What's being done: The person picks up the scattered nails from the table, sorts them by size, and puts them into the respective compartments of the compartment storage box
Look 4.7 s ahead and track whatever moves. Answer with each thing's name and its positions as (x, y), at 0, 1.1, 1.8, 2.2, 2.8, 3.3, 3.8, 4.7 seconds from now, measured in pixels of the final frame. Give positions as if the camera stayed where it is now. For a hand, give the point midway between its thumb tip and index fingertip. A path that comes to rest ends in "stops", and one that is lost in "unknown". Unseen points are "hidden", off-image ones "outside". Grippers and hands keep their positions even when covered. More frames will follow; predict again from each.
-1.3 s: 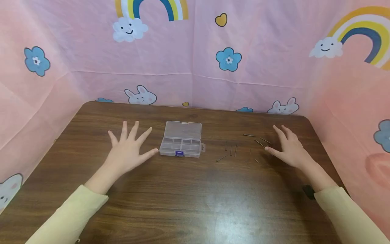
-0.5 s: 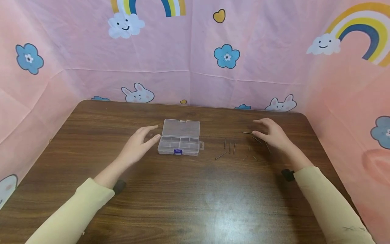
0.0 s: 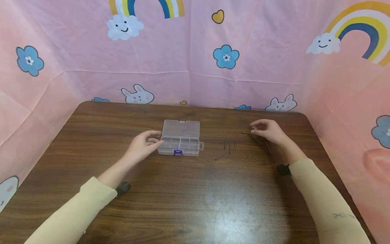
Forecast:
long dark nail: (247, 133) (246, 133) (246, 132) (245, 131) (231, 128) (212, 132) (195, 137) (189, 142)
right hand: (244, 128) (242, 132) (241, 132) (240, 131) (226, 129) (208, 132) (190, 137) (185, 142)

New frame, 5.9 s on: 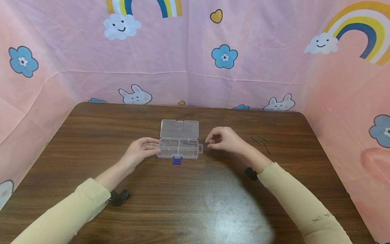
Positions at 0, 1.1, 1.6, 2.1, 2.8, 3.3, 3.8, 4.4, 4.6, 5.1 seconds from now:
long dark nail: (219, 157) (220, 159) (220, 159) (218, 154) (203, 139) (194, 138) (186, 142) (187, 147) stops
right hand: (201, 145) (214, 159) (214, 158) (212, 154) (200, 138) (190, 138) (181, 143) (182, 147) (182, 147) (185, 143)

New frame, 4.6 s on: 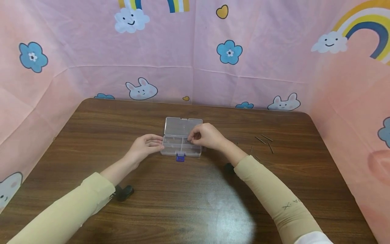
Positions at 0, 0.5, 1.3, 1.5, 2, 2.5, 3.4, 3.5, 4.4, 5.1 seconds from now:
long dark nail: hidden hidden (225, 141) (225, 141) (225, 141) (226, 140) (224, 135) (222, 134) (199, 131) (190, 135)
right hand: (185, 141) (187, 136) (210, 132) (214, 134) (219, 136) (220, 138) (219, 135) (218, 133) (196, 129) (186, 134)

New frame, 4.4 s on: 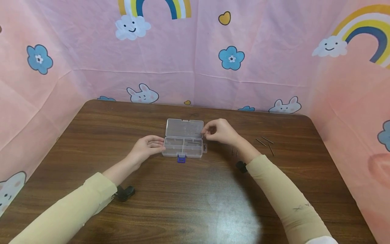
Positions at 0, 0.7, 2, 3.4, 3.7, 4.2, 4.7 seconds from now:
long dark nail: (202, 136) (193, 140) (194, 143) hidden hidden hidden hidden
right hand: (199, 134) (189, 140) (190, 140) (225, 143) stops

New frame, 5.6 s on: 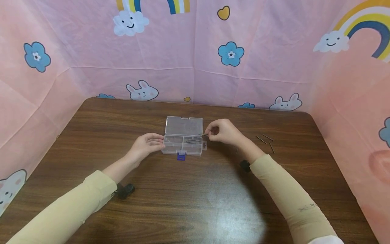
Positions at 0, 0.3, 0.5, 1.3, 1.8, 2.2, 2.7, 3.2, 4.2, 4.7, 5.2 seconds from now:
long dark nail: (205, 135) (199, 135) (196, 137) (193, 140) (193, 140) hidden hidden hidden hidden hidden hidden
long dark nail: (237, 148) (237, 148) (237, 148) (237, 148) (237, 148) (237, 148) (237, 148) (237, 148) (235, 144) (228, 138) (213, 133)
right hand: (202, 135) (196, 136) (193, 137) (190, 138) (203, 132) (216, 134) (227, 138) (230, 142) (231, 143) (225, 137) (211, 133)

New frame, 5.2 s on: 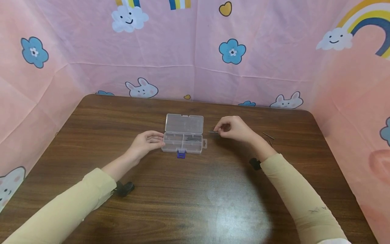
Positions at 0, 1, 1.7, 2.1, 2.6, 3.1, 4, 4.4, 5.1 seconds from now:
long dark nail: (213, 131) (195, 135) stops
right hand: (211, 131) (191, 134) (188, 136) (195, 131) (217, 125) (239, 123) (261, 126) (262, 130) (264, 135)

